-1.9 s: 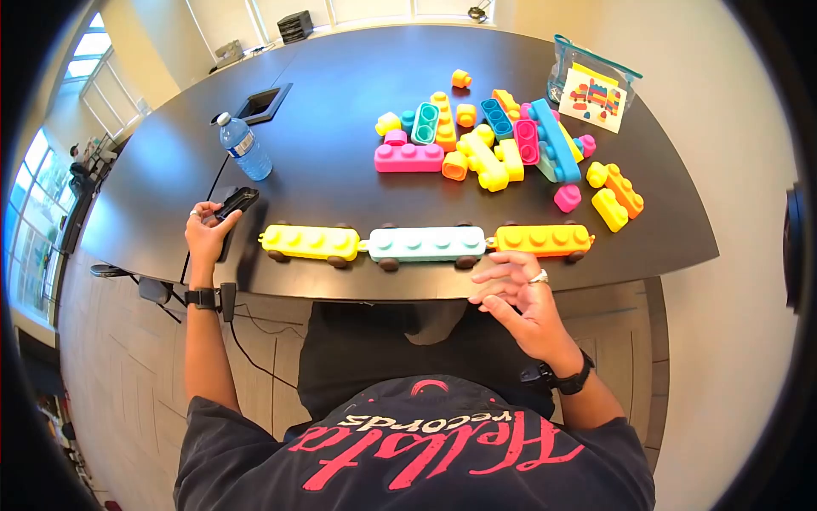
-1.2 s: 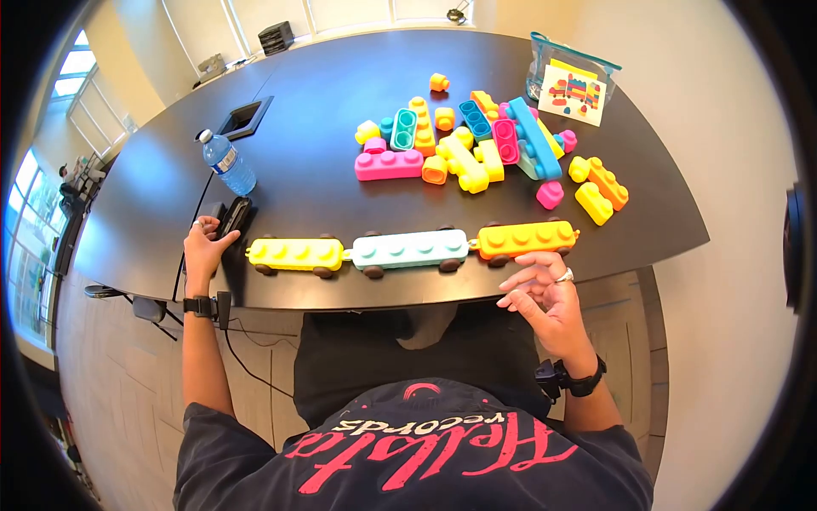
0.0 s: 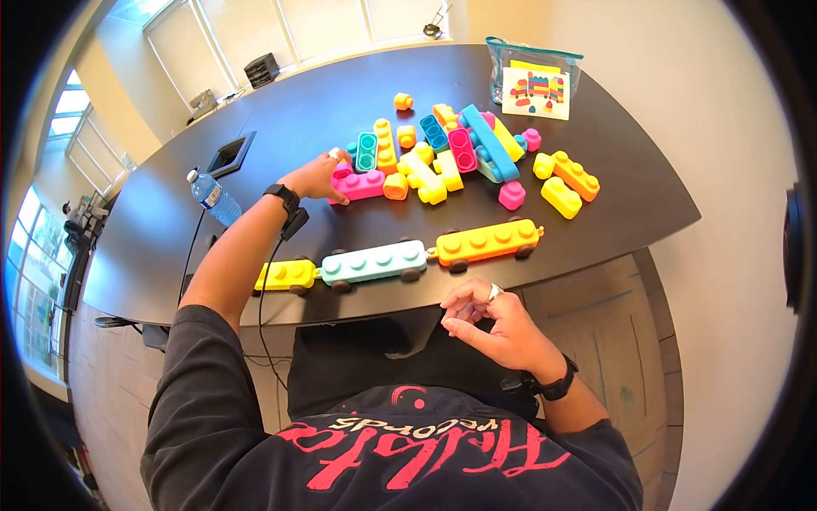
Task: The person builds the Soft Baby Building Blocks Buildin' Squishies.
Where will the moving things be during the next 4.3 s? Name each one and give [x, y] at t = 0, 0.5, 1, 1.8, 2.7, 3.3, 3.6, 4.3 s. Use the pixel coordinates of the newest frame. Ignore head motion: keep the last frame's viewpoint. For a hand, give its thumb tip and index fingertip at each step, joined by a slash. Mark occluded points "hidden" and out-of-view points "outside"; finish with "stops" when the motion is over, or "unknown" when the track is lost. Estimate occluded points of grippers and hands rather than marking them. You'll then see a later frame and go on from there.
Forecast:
long pink three-stud block: [359, 187] [317, 170] [313, 396] [290, 291] [266, 270] [275, 268] [280, 268] [282, 265]
small pink block: [341, 170] [294, 159] [298, 373] [222, 278] [239, 271] [246, 268] stops
left hand: [346, 199]/[348, 159] [301, 192]/[305, 150] [309, 416]/[316, 359] [237, 285]/[223, 260] [257, 277]/[239, 256] [255, 279]/[248, 248] [261, 287]/[256, 256] [265, 279]/[259, 256]
right hand: [446, 323]/[448, 305] [448, 322]/[449, 303] [321, 417]/[285, 376] [319, 314]/[315, 279] [296, 273]/[269, 251] [309, 273]/[282, 256] [315, 273]/[280, 255] [313, 267]/[280, 247]

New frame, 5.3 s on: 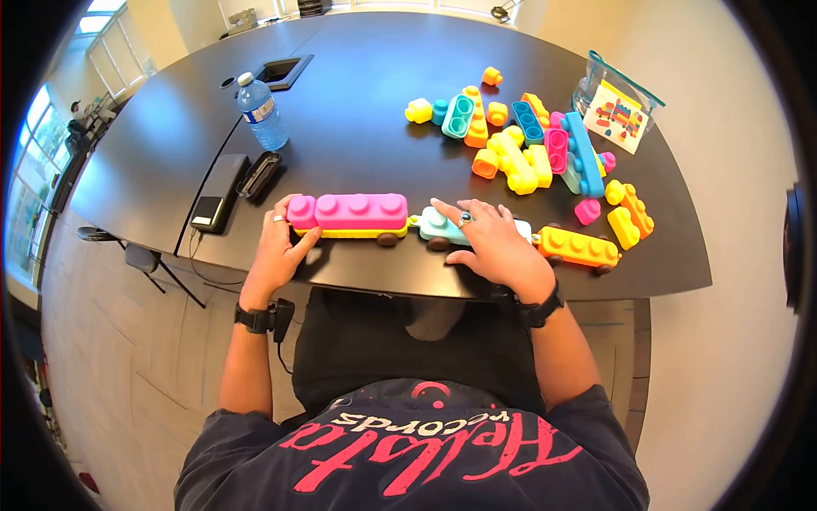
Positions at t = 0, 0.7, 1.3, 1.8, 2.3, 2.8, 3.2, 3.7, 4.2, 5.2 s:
small yellow block: [419, 111] [413, 114] [324, 192] stops
light blue two-stud block: [458, 116] [458, 116] [458, 116] [458, 116] [454, 123] [396, 147] [368, 196] [370, 205] stops
small orange block: [485, 164] [485, 164] [485, 164] [485, 164] [485, 164] [485, 164] [485, 164] [474, 151] [459, 133] [351, 181]
right hand: [458, 242]/[438, 196] [419, 116]/[400, 107] [331, 202]/[314, 172] [331, 214]/[312, 179] [449, 125]/[457, 91] [410, 168]/[416, 134] [383, 204]/[349, 162] [452, 160]/[459, 132] [448, 148]/[453, 107] [490, 114]/[493, 104]

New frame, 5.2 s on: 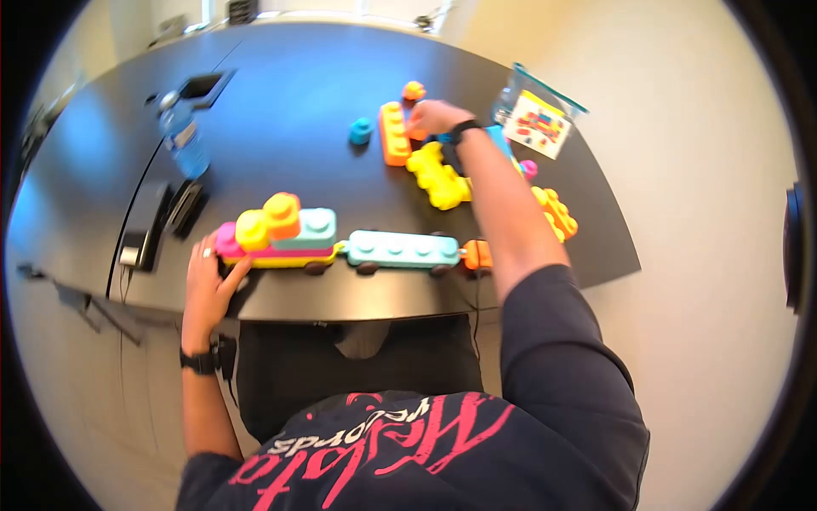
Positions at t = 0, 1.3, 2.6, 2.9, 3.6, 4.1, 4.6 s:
small orange block: [416, 129] [307, 214] hidden [309, 213] stops
long orange four-stud block: [393, 133] [393, 133] [393, 133] [393, 133] [400, 88] [405, 218] [390, 245]
left hand: [245, 258]/[226, 227] [247, 258]/[222, 224] [247, 256]/[226, 220] [245, 255]/[227, 227] [230, 250]/[214, 221] stops
right hand: [412, 129]/[415, 118] [278, 233]/[283, 190] [278, 239]/[284, 182] [411, 164]/[433, 164] [399, 95]/[410, 89] [444, 229]/[435, 200] [427, 255]/[411, 222]

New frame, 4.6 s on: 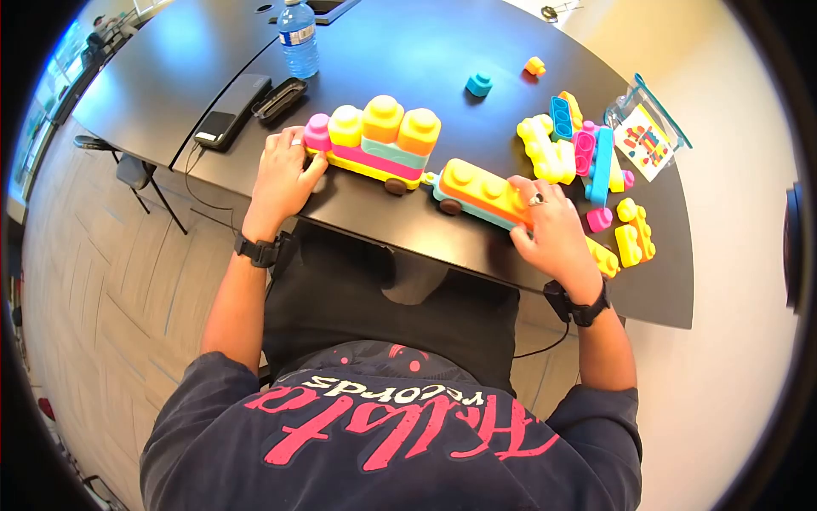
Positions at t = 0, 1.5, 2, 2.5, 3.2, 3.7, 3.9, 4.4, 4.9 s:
small blue block: hidden hidden [618, 176] [583, 152] [452, 166] stops
left hand: [322, 151]/[314, 129] [317, 150]/[309, 118] [313, 154]/[310, 121] [318, 151]/[306, 110] [322, 155]/[314, 126] [321, 157]/[315, 127] [320, 155]/[313, 126] [319, 155]/[312, 120] [316, 153]/[307, 118]
right hand: [519, 218]/[514, 179] [631, 217]/[633, 205] [626, 183]/[621, 165] [581, 174]/[585, 135] [452, 183]/[447, 140] [452, 184]/[448, 135] [458, 171]/[482, 112] [635, 227]/[644, 224] [639, 262]/[636, 247]

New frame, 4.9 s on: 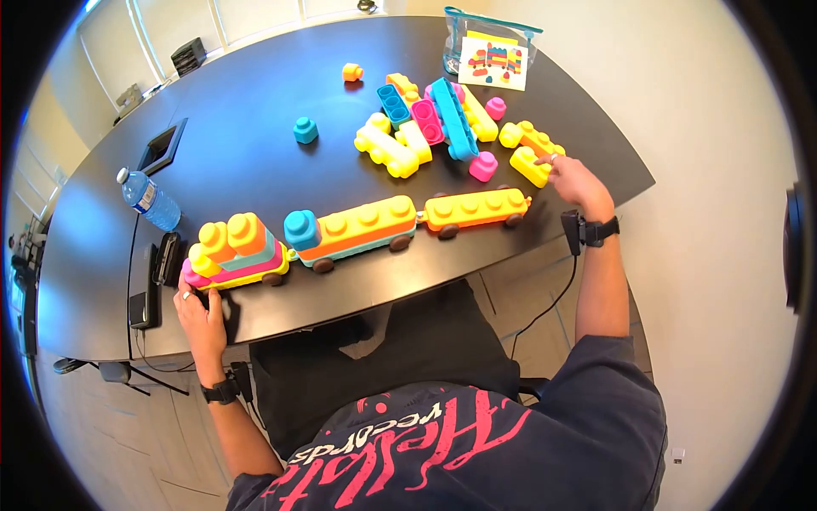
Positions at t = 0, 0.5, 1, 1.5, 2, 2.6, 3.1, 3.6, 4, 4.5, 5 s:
yellow three-stud block: [387, 151] [387, 151] [387, 151] [386, 151] [361, 194] [363, 211] stops
pink two-stud block: [426, 121] [426, 121] [426, 121] [426, 121] [426, 121] [426, 121] [426, 121] [430, 126] [382, 99] [302, 208] [305, 215]
right hand: [552, 172]/[541, 161] [531, 121]/[537, 104] [483, 100]/[491, 94] [379, 180]/[394, 143] [381, 203]/[350, 172] [376, 228]/[338, 195] [388, 154]/[375, 141] [433, 111]/[430, 105] [378, 106]/[361, 73] [318, 240]/[288, 199] [317, 219]/[296, 183]

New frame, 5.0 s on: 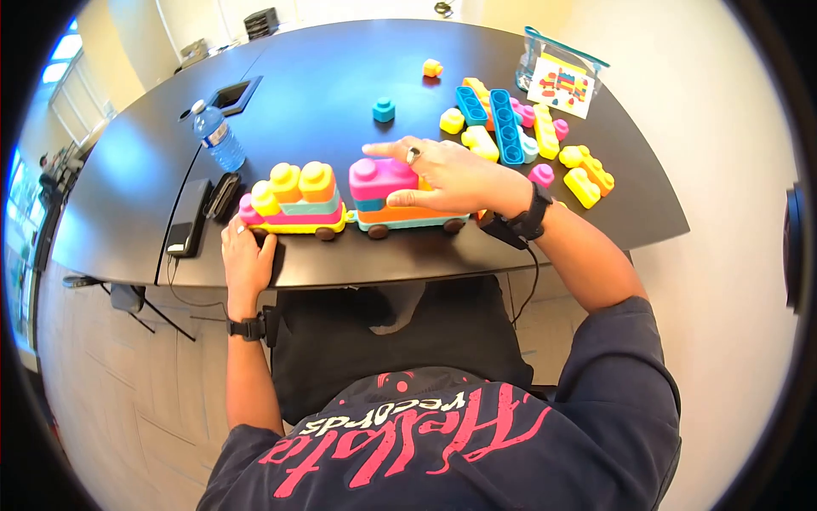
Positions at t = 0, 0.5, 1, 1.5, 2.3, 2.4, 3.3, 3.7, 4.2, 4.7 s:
pink two-stud block: [522, 112] [520, 109] [531, 63] [453, 162] [441, 174] stops
long blue four-stud block: [506, 126] [506, 126] [506, 126] [506, 126] [507, 127] [504, 127] [451, 55] [402, 154] [404, 161] [401, 163]
left hand: [268, 233]/[246, 209] [268, 235]/[249, 210] [268, 234]/[248, 212] [269, 234]/[247, 211] [269, 233]/[247, 213] [268, 232]/[245, 211] [270, 233]/[246, 211] [270, 234]/[244, 210] [270, 236]/[238, 200] [366, 166]/[354, 119]
right hand: [397, 181]/[383, 146] [524, 118]/[524, 103] [526, 77]/[535, 40] [464, 178]/[433, 141] [503, 122]/[529, 115] [496, 127]/[523, 118] [461, 82]/[463, 52] [416, 166]/[389, 125] [417, 177]/[380, 131] [404, 182]/[372, 132]

